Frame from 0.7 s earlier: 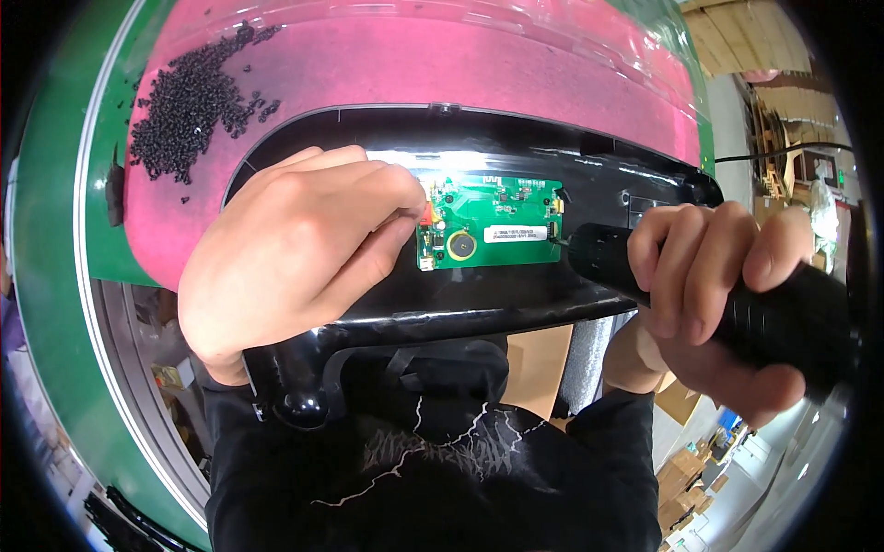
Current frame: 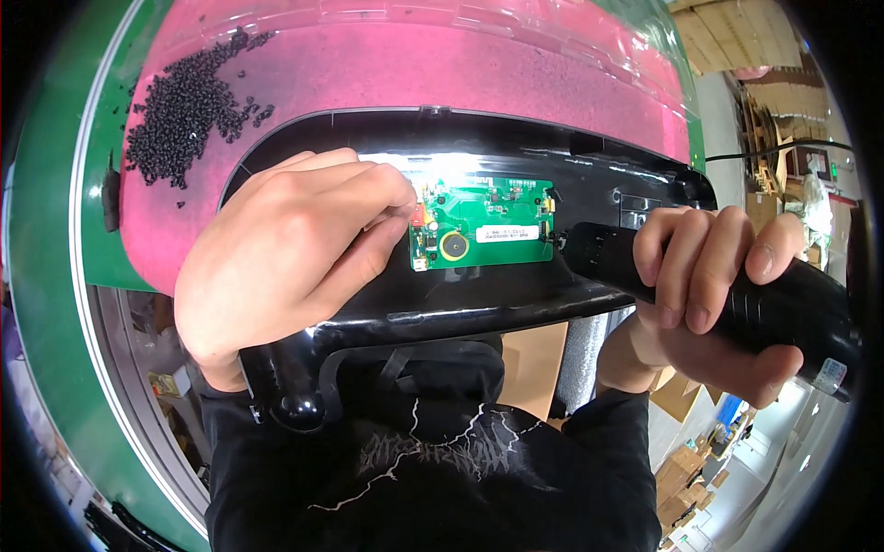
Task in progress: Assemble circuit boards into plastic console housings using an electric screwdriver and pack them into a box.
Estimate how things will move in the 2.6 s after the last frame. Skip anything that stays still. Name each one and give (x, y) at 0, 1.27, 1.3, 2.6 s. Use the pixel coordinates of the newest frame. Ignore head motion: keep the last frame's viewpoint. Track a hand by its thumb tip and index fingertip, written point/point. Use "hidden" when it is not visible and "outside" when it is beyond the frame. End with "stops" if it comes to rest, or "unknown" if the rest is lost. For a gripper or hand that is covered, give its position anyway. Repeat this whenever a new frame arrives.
black electric screwdriver: (718, 293) (667, 84) stops
left hand: (383, 226)/(394, 213) (272, 368)/(309, 306) (255, 377)/(300, 301) unknown
right hand: (779, 412)/(768, 260) (743, 131)/(716, 105) (758, 155)/(734, 120) (538, 324)/(547, 319)

